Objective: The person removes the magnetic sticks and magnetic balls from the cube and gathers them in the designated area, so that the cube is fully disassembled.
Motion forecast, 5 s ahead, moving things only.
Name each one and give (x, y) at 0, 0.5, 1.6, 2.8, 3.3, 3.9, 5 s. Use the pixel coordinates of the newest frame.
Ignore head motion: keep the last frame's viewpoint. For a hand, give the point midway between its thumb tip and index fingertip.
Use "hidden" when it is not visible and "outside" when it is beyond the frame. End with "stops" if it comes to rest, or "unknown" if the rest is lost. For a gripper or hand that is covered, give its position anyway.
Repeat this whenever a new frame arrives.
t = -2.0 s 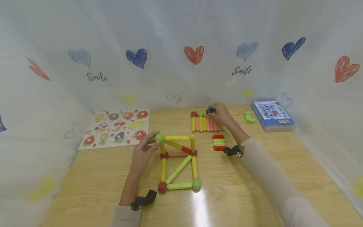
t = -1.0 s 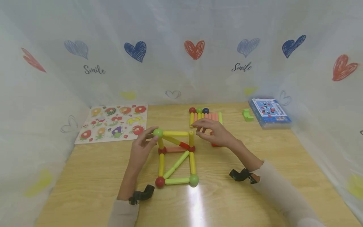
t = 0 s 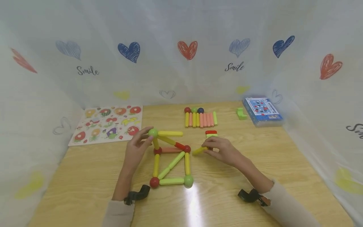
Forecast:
long yellow magnetic stick: (200, 151) (220, 119) stops
long yellow magnetic stick: (170, 133) (170, 133) (170, 133) (183, 139) (209, 125) (226, 114) (221, 117)
right hand: (203, 149) (222, 121) (218, 123) (186, 140) (212, 126) (228, 115) (218, 123)

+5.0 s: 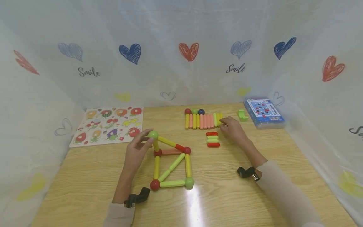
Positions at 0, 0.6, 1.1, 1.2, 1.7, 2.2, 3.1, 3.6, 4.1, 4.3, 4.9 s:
short red magnetic stick: (180, 148) (180, 148) (180, 146) (183, 145) (195, 145) (212, 148) stops
long yellow magnetic stick: (167, 141) (167, 141) (167, 141) (167, 141) (167, 141) (167, 141) (167, 141) (172, 152) (196, 139) (202, 137) (213, 132)
right hand: (219, 124) (181, 147) (178, 149) (180, 148) (194, 148) (213, 149) (187, 145) (177, 151) (199, 141) (205, 139) (215, 133)

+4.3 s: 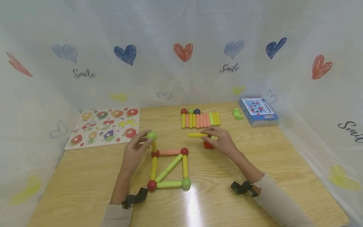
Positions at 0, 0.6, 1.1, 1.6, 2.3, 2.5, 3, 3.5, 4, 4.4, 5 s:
long yellow magnetic stick: (198, 135) (208, 130) (214, 125) (219, 120) (225, 116) (223, 117) (218, 118) stops
green magnetic ball: (151, 136) (151, 136) (151, 136) (151, 136) (151, 136) (151, 136) (151, 136) (151, 136) (152, 136) (179, 120) (205, 108)
left hand: (148, 137) (148, 137) (147, 137) (147, 138) (147, 137) (148, 137) (147, 139) (150, 144) stops
right hand: (201, 138) (211, 132) (216, 128) (222, 122) (225, 118) (224, 121) (212, 124) (166, 135) (148, 138) (176, 120) (203, 108)

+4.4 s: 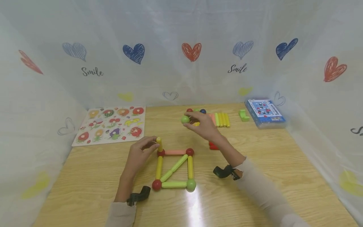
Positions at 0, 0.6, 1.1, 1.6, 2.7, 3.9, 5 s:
green magnetic ball: (185, 120) (211, 109) (209, 111) hidden (210, 112) stops
long yellow magnetic stick: (159, 144) (160, 144) (160, 144) (160, 145) (169, 146) (204, 130) (232, 122)
left hand: (156, 144) (156, 144) (156, 144) (157, 147) (159, 153) stops
right hand: (182, 120) (209, 108) (207, 111) (199, 111) (171, 145) (207, 132) (235, 124)

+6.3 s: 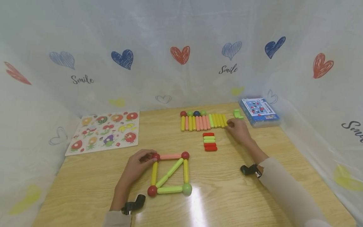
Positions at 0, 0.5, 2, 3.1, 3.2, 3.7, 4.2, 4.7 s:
green magnetic ball: (187, 189) (187, 189) (189, 177) (210, 127) (211, 125) (213, 115) (211, 109) (209, 110)
long yellow magnetic stick: (186, 171) (186, 171) (185, 161) stops
magnetic stick and ball frame: (170, 173) (170, 172) (169, 165) stops
right hand: (227, 125) (212, 144) (183, 180) (207, 129) (207, 126) (211, 115) (209, 109) (208, 109)

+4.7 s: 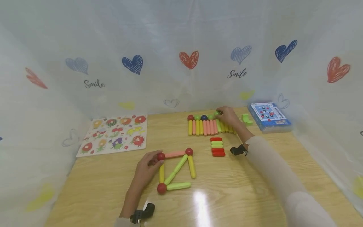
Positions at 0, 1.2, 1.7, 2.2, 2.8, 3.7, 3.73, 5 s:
long yellow magnetic stick: (192, 167) (192, 167) (192, 167) (194, 165) (200, 161) (218, 140) (220, 140) (240, 122)
right hand: (216, 113) (207, 138) (195, 167) (194, 171) (201, 166) (221, 145) (222, 144) (242, 124)

